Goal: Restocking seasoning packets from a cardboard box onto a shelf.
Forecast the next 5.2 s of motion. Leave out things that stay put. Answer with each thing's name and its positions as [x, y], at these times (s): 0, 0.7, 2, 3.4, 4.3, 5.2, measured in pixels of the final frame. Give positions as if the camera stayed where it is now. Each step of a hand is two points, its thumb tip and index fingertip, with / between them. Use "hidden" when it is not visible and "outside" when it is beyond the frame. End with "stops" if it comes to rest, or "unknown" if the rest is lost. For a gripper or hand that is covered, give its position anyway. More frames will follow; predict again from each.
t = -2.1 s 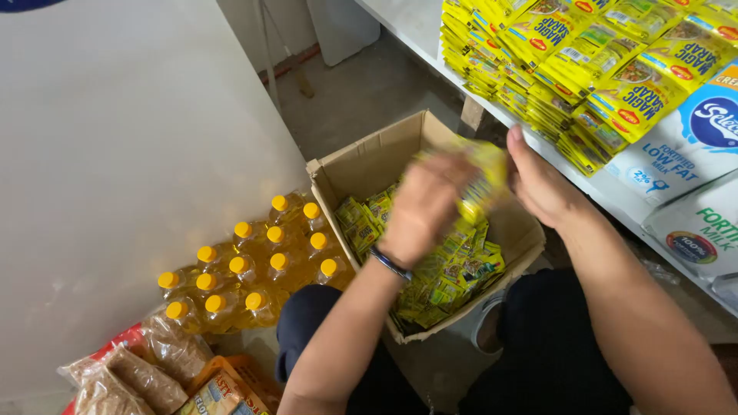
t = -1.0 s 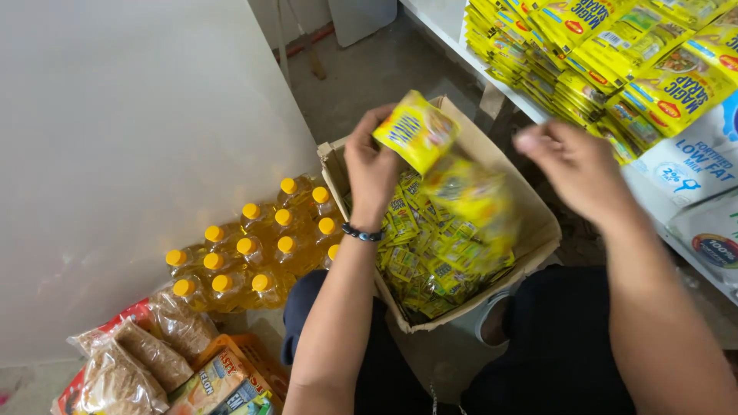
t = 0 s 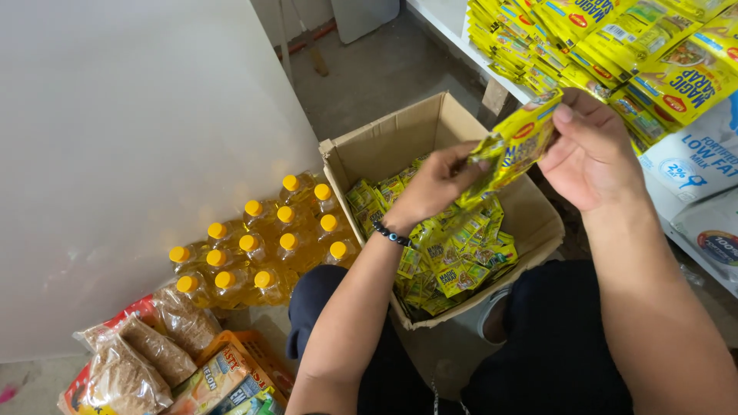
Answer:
yellow Magic Sarap sachet strip: [507, 150] [460, 158] [483, 138] [430, 174] [494, 148] [395, 157]
left hand: [486, 164]/[494, 151] [419, 120]/[437, 105] [459, 135]/[471, 115] [366, 115]/[366, 97] [508, 180]/[472, 141] [374, 119]/[364, 103]
right hand: [563, 115]/[547, 98] [483, 158]/[481, 142] [503, 136]/[516, 133] [549, 193]/[543, 162] [532, 134]/[534, 111] [444, 222]/[432, 208]

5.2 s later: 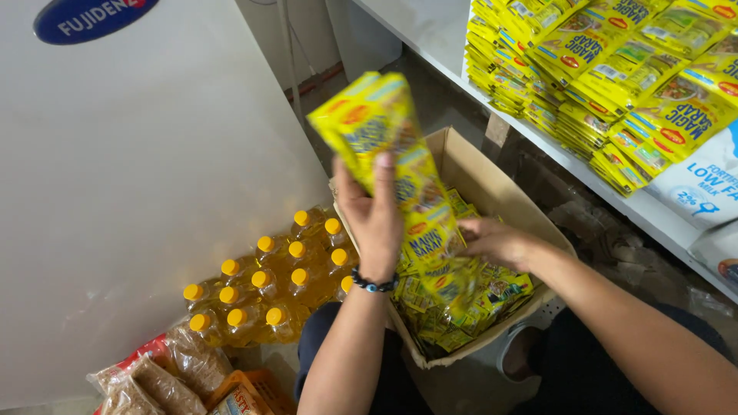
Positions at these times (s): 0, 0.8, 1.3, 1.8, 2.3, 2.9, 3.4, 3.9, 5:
yellow Magic Sarap sachet strip: [404, 190] [401, 154] [326, 191] [412, 191] [470, 198] [467, 208] [466, 198] [457, 201] [673, 5]
left hand: [383, 159]/[372, 144] [392, 152]/[385, 135] [250, 161]/[247, 150] [375, 150]/[368, 138] [439, 172]/[451, 169] [445, 172]/[444, 163] [445, 169]/[443, 160] [451, 176]/[437, 160] [590, 71]/[570, 57]
right hand: [455, 250]/[443, 237] [448, 254]/[443, 196] [478, 284]/[464, 269] [553, 225]/[572, 194] [490, 193]/[500, 171] [565, 295]/[536, 266] [715, 391]/[643, 349] [478, 207]/[479, 176] outside

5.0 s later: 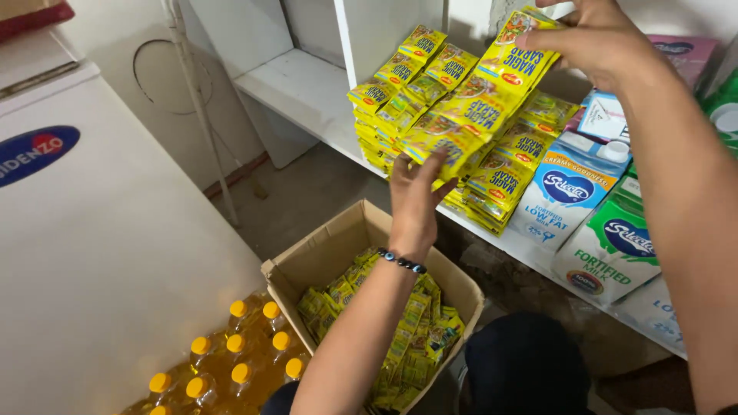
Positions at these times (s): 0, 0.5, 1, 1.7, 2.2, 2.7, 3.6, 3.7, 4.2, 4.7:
yellow Magic Sarap sachet strip: [482, 101] [488, 129] hidden hidden hidden hidden hidden hidden hidden hidden
yellow Magic Sarap sachet strip: hidden hidden hidden hidden [345, 233] [303, 245] [405, 226] [387, 224] [316, 229] [315, 260]
left hand: [437, 152]/[426, 141] [470, 162]/[440, 145] [366, 219]/[351, 210] [364, 334]/[363, 333] [340, 243]/[331, 241] [252, 230]/[258, 219] [366, 265]/[357, 226] [373, 268]/[363, 228] [327, 257]/[334, 226] [267, 240]/[300, 222]
right hand: [522, 44]/[538, 6] [514, 88]/[519, 74] [407, 203]/[416, 195] [375, 321]/[386, 319] [360, 208]/[361, 222] [370, 283]/[360, 276] [444, 206]/[450, 194] [420, 211]/[428, 198] [355, 275]/[341, 232] [338, 277]/[338, 273]

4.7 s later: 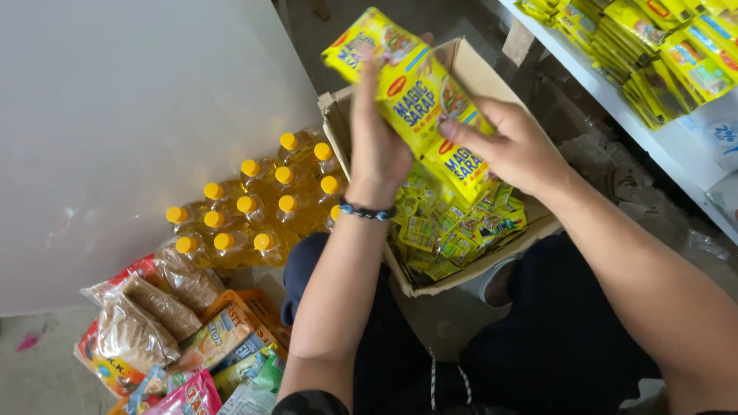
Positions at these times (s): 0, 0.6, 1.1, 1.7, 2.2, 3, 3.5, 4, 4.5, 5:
yellow Magic Sarap sachet strip: [417, 106] [321, 127] [389, 140] [434, 125] [496, 114] [456, 113] [409, 117] [371, 107] [366, 100] [375, 111]
left hand: [365, 60]/[406, 45] [210, 78]/[218, 47] [199, 75]/[189, 50] [376, 67]/[386, 44] [463, 100]/[478, 70] [454, 91]/[450, 76] [385, 76]/[388, 71] [296, 57]/[312, 45] [311, 59]/[320, 45] [305, 63]/[334, 45]
right hand: [444, 135]/[438, 132] [473, 216]/[463, 207] [606, 189]/[601, 173] [547, 104]/[554, 56] [523, 77]/[563, 20] [607, 15]/outside [437, 161]/[430, 116] [477, 163]/[466, 140] [451, 182]/[456, 180] [452, 184]/[471, 118]

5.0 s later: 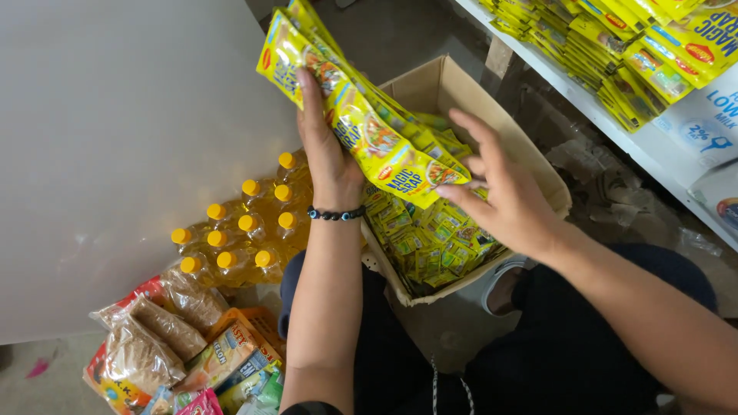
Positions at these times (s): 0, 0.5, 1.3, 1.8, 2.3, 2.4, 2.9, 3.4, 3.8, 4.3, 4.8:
yellow Magic Sarap sachet strip: [367, 121] [373, 111] outside outside hidden hidden hidden hidden hidden hidden hidden
yellow Magic Sarap sachet strip: hidden hidden hidden hidden hidden hidden hidden [415, 164] [443, 89] [495, 98] [436, 142]
left hand: [299, 79]/[326, 61] [327, 78]/[342, 65] outside outside [457, 60]/[439, 45] [418, 106]/[414, 103] [404, 212]/[405, 215] [395, 149]/[389, 147] [435, 71]/[428, 30] [443, 165]/[445, 136] [348, 88]/[330, 64]
right hand: [442, 188]/[457, 126] [449, 179]/[452, 133] outside outside unknown

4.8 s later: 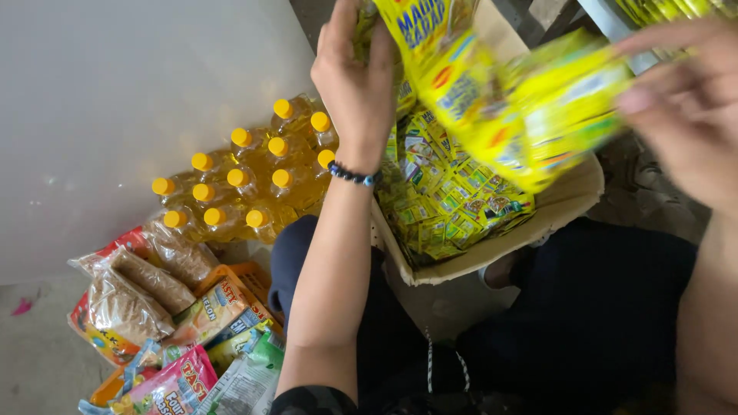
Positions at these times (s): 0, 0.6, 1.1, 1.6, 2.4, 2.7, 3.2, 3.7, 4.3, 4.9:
yellow Magic Sarap sachet strip: [484, 110] [580, 87] [589, 85] [493, 122] [647, 35] [604, 22] [495, 56] [459, 77] [522, 86] [485, 83]
left hand: [378, 27]/outside [499, 121]/[497, 75] [487, 144]/[487, 93] [425, 43]/[419, 5] [507, 108]/[500, 88] [467, 59]/[479, 28] [360, 1]/outside [353, 6]/outside [468, 36]/[489, 18] [473, 36]/[495, 33]
right hand: [645, 83]/[652, 34] [656, 98]/[641, 78] [706, 90]/[655, 46] unknown

